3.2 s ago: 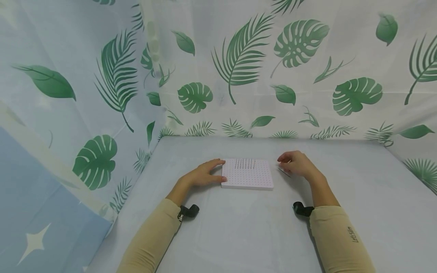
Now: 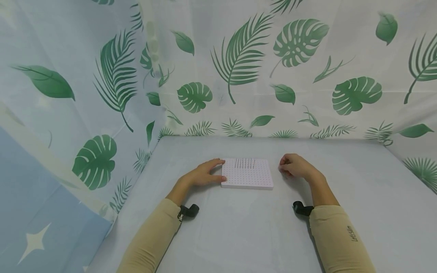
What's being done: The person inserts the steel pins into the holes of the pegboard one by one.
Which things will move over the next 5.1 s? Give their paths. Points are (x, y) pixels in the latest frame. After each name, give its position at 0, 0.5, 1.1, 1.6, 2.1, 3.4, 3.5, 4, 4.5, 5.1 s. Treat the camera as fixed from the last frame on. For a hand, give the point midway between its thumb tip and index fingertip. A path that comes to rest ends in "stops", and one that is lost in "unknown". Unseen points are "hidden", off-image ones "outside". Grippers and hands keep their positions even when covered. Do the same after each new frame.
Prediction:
thin steel pin: (280, 167) (280, 162) (278, 159) (274, 156) (267, 157) (257, 163) stops
right hand: (287, 167) (287, 162) (285, 159) (281, 155) (275, 154) (266, 159) (266, 159) (266, 159) (268, 159) (264, 161)

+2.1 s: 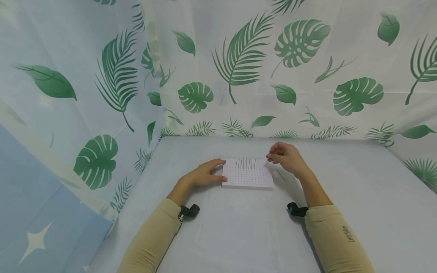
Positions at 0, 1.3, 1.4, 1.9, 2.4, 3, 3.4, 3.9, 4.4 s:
thin steel pin: (268, 158) (258, 163) stops
right hand: (276, 154) (267, 159) (267, 159) (267, 160) (268, 159) (264, 161) stops

